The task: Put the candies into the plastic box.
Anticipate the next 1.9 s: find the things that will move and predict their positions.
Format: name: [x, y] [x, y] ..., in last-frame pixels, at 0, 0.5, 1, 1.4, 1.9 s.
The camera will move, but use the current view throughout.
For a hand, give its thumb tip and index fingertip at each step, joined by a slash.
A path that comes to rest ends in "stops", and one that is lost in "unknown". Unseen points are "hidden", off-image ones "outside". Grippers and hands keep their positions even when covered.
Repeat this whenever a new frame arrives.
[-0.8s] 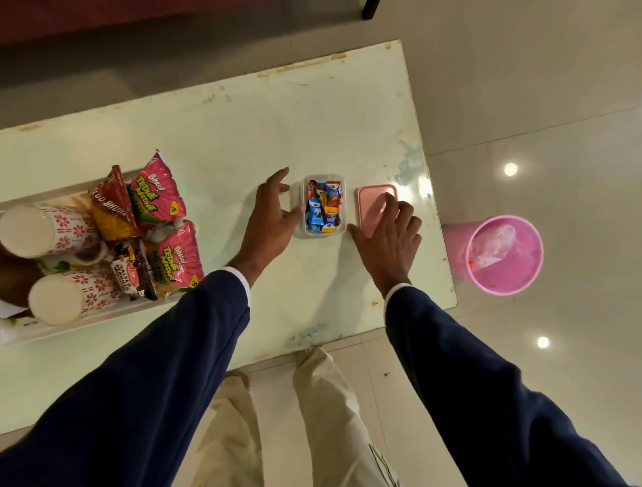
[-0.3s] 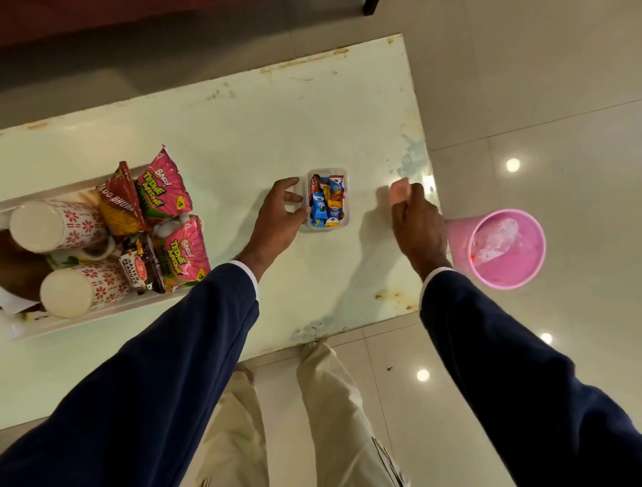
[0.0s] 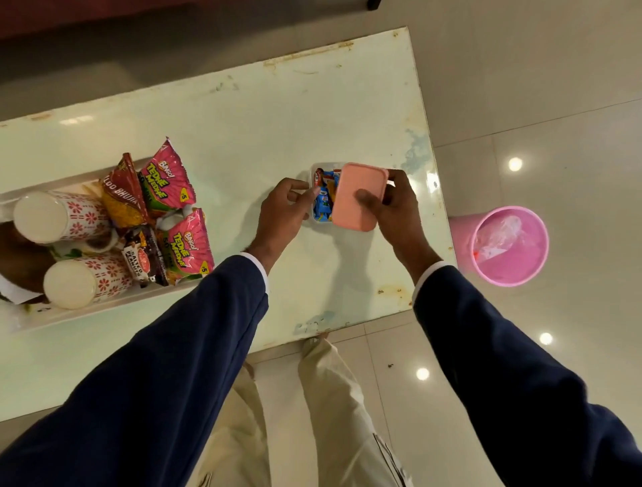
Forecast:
pink plastic lid: [359, 197] [332, 192] stops
left hand: [315, 186]/[307, 188] [318, 197]/[310, 183] [314, 198]/[310, 178] [315, 197]/[310, 172] [310, 203]/[316, 152]
right hand: [360, 190]/[375, 181] [339, 185]/[359, 159] [348, 184]/[354, 162] [334, 194]/[339, 147] [322, 206]/[341, 141]

